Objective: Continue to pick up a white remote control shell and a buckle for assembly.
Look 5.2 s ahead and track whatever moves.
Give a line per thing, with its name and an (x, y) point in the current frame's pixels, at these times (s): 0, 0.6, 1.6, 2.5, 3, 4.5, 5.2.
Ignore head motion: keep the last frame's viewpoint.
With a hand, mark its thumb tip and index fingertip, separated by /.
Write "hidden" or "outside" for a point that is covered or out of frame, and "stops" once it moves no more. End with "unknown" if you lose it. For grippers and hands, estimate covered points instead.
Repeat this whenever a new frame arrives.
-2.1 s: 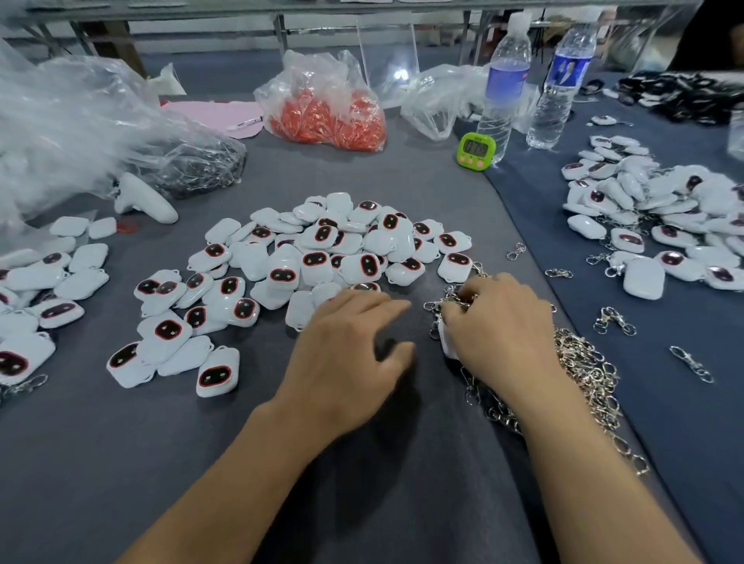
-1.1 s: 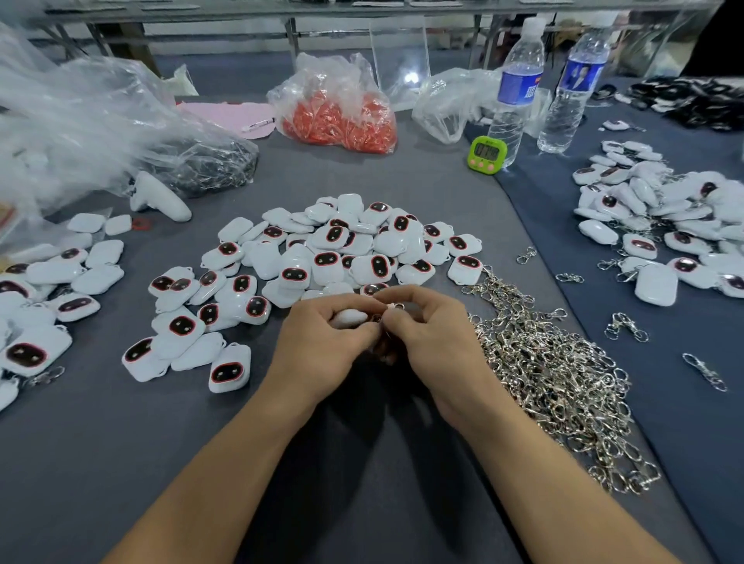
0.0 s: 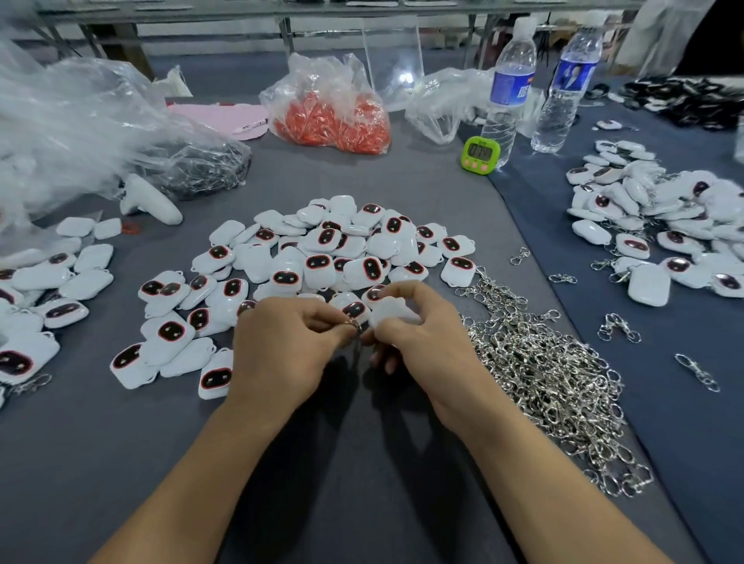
white remote control shell: (393, 313) (406, 323) (408, 322) (408, 321) (407, 320) (394, 334) (398, 324)
metal swivel buckle: (353, 329) (367, 340) (367, 332) (368, 348) (364, 341) (369, 353) (370, 334)
left hand: (360, 327)/(354, 321) (363, 325)/(366, 315) (370, 332)/(366, 323) (362, 343)/(370, 333) (360, 335)/(367, 328) (374, 357)/(375, 355) (366, 334)/(369, 329)
right hand: (378, 338)/(373, 311) (371, 330)/(372, 328) (370, 331)/(366, 323) (366, 336)/(364, 332) (369, 335)/(366, 330) (395, 333)/(381, 314) (397, 322)/(388, 314)

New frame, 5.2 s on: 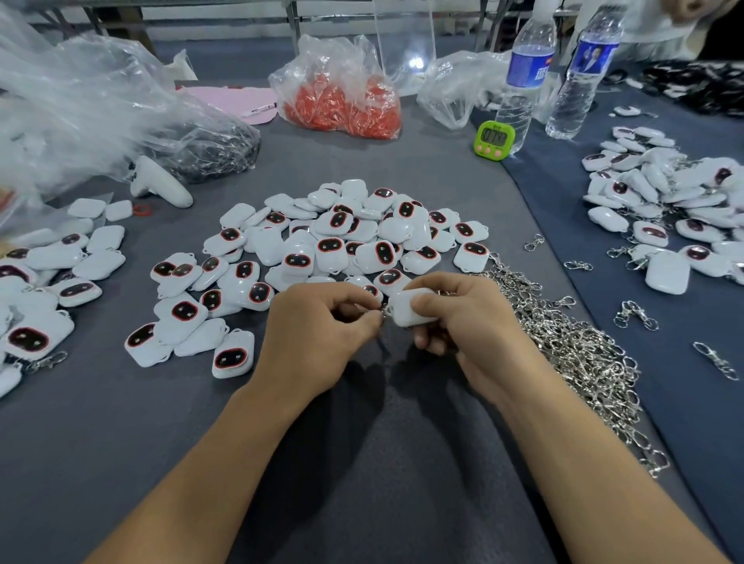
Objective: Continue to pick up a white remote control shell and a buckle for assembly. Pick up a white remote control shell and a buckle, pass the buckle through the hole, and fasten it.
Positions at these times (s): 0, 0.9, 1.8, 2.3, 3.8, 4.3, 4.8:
metal swivel buckle: (384, 316) (389, 321) (400, 322) (406, 323) hidden hidden hidden
white remote control shell: (364, 288) (364, 288) (364, 288) (364, 288) (357, 288) (370, 300) (411, 272)
metal swivel buckle: hidden hidden hidden hidden (390, 315) (376, 333) (399, 296)
left hand: (380, 316)/(383, 311) (391, 306)/(400, 312) (392, 322)/(376, 323) (401, 311)/(376, 337) (336, 273)/(341, 297) (358, 265)/(380, 274) (399, 290)/(396, 274)
right hand: (411, 305)/(402, 296) (408, 293)/(397, 286) (396, 298)/(382, 288) (418, 288)/(402, 281) (397, 325)/(394, 323) (378, 317)/(377, 288) (406, 286)/(405, 277)

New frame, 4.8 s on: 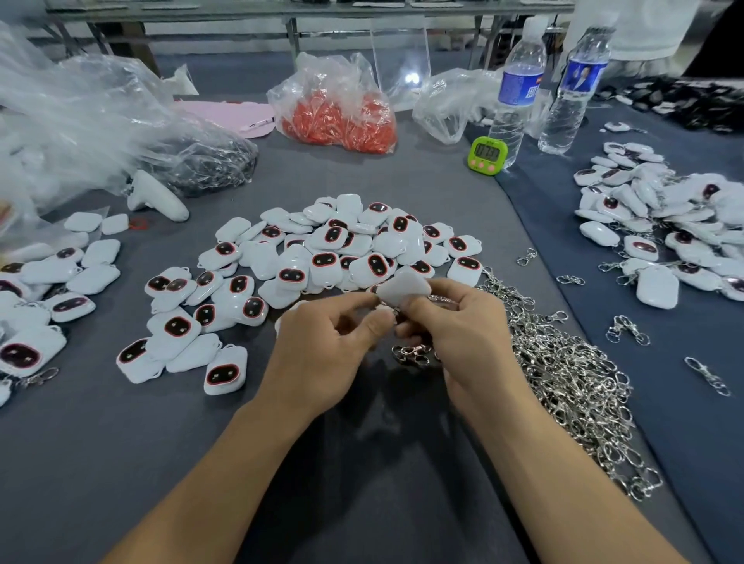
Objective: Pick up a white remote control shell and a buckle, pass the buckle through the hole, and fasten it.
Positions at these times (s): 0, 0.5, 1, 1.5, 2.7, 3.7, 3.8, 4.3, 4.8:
white remote control shell: (403, 288) (414, 292) (398, 334) hidden hidden (396, 334) (396, 330) (401, 325) (398, 334)
metal swivel buckle: (392, 312) (375, 313) (373, 305) (384, 318) (387, 338) hidden hidden hidden hidden
left hand: (391, 307)/(388, 290) (361, 308)/(373, 295) (361, 303)/(369, 289) (380, 315)/(385, 300) (378, 335)/(387, 329) (376, 344)/(368, 340) (381, 344)/(374, 341) stops
right hand: (399, 302)/(398, 293) (406, 311)/(398, 297) (373, 311)/(365, 305) (386, 315)/(380, 309) (393, 325)/(384, 327) (376, 340)/(369, 305) (377, 331)/(391, 305) (399, 329)/(387, 306) (401, 333)/(382, 321)

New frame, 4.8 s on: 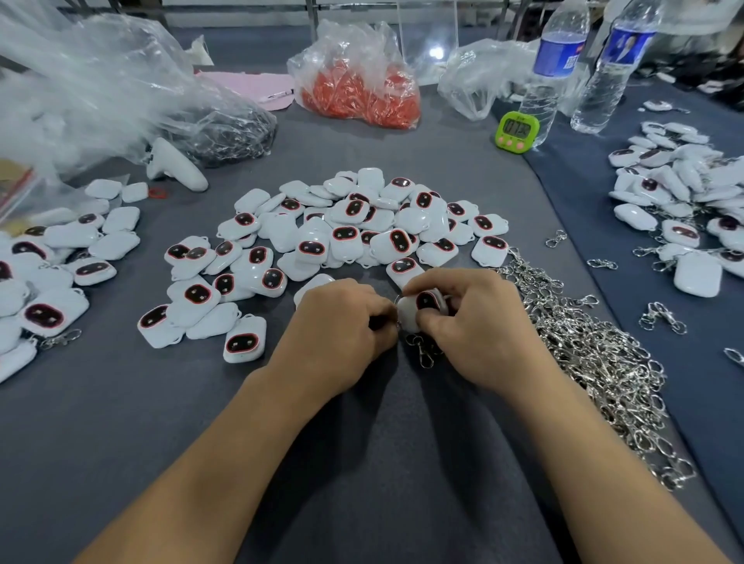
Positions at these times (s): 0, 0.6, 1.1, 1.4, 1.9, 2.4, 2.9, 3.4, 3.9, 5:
white remote control shell: (422, 309) (421, 315) (430, 310) (435, 297) (426, 306) (421, 295) (423, 280) (422, 278) (424, 277) hidden
metal swivel buckle: hidden hidden hidden (408, 295) (400, 313) (394, 324) (400, 304) (403, 299) (397, 289) hidden
left hand: (398, 322)/(400, 319) (388, 331)/(375, 340) (396, 319)/(396, 321) (407, 290)/(411, 277) (405, 317)/(400, 314) (396, 313)/(398, 313) (399, 296)/(410, 299) (405, 291)/(418, 299) (405, 292)/(402, 310) (348, 294)/(341, 272)
right hand: (424, 310)/(404, 297) (418, 315)/(402, 305) (428, 320)/(414, 297) (434, 304)/(417, 285) (425, 307)/(409, 293) (413, 300)/(401, 277) (421, 282)/(411, 255) (426, 277)/(412, 265) (432, 271)/(418, 259) (485, 282)/(477, 251)

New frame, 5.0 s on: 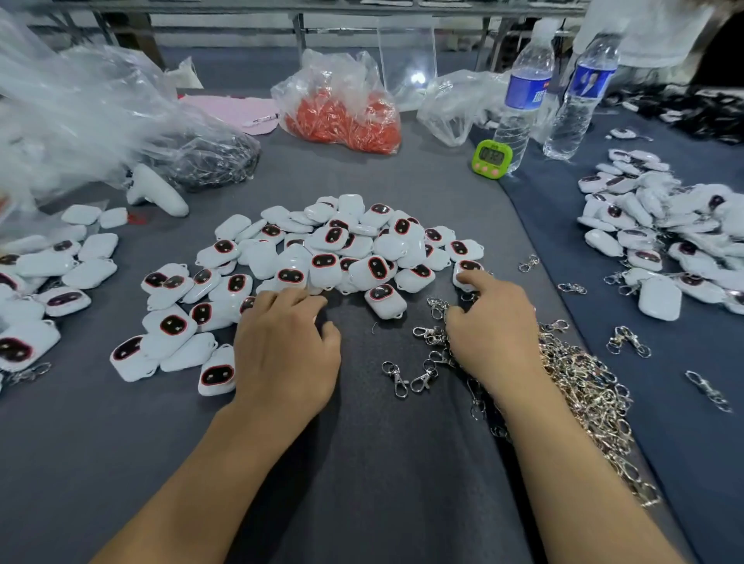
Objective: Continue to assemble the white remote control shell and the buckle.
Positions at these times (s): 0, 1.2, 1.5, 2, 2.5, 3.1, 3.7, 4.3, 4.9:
white remote control shell: (386, 301) (386, 301) (390, 327) (406, 305) (411, 329) (439, 310) (426, 321) (426, 321) (414, 333)
metal swivel buckle: hidden (361, 319) (367, 319) (363, 305) (376, 305) (383, 319) (384, 338) (378, 323) (377, 334)
left hand: (327, 322)/(319, 300) (355, 319)/(365, 313) (355, 322)/(366, 323) (363, 306)/(358, 309) (369, 303)/(371, 297) (362, 319)/(378, 290) (383, 325)/(384, 310) (370, 312)/(376, 305) (370, 323)/(379, 314)
right hand: (460, 308)/(453, 278) (398, 317)/(385, 284) (387, 336)/(377, 315) (422, 302)/(402, 283) (377, 316)/(375, 308) (399, 313)/(393, 297) (389, 323)/(386, 312) (380, 327)/(379, 325) (383, 336)/(378, 333)

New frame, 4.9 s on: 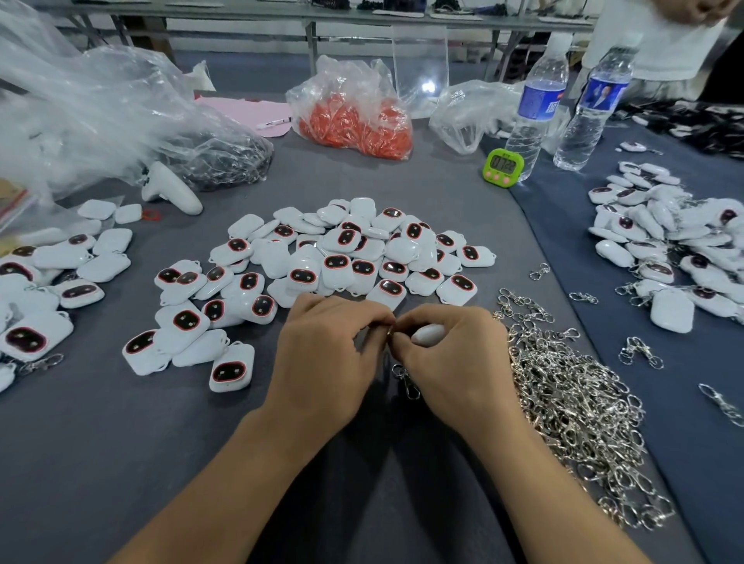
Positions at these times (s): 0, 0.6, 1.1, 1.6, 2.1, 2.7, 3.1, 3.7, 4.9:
white remote control shell: (428, 335) (438, 329) (444, 325) (442, 328) (436, 331) (444, 328) (435, 330) (391, 345) (409, 336)
metal swivel buckle: (389, 335) (394, 332) (395, 330) (395, 341) (396, 344) (402, 342) (386, 339) hidden (387, 361)
left hand: (382, 324)/(391, 316) (389, 328)/(398, 319) (389, 327)/(397, 317) (393, 339)/(399, 328) (395, 353)/(403, 335) (394, 344)/(407, 334) (383, 342)/(391, 333) (382, 349)/(372, 345) (388, 353)/(390, 348)
right hand: (394, 338)/(390, 334) (399, 330)/(397, 335) (400, 328)/(394, 319) (395, 334)/(388, 324) (403, 342)/(392, 338) (402, 356)/(395, 342) (392, 351)/(384, 333) (380, 363)/(384, 366) (399, 337)/(400, 328)

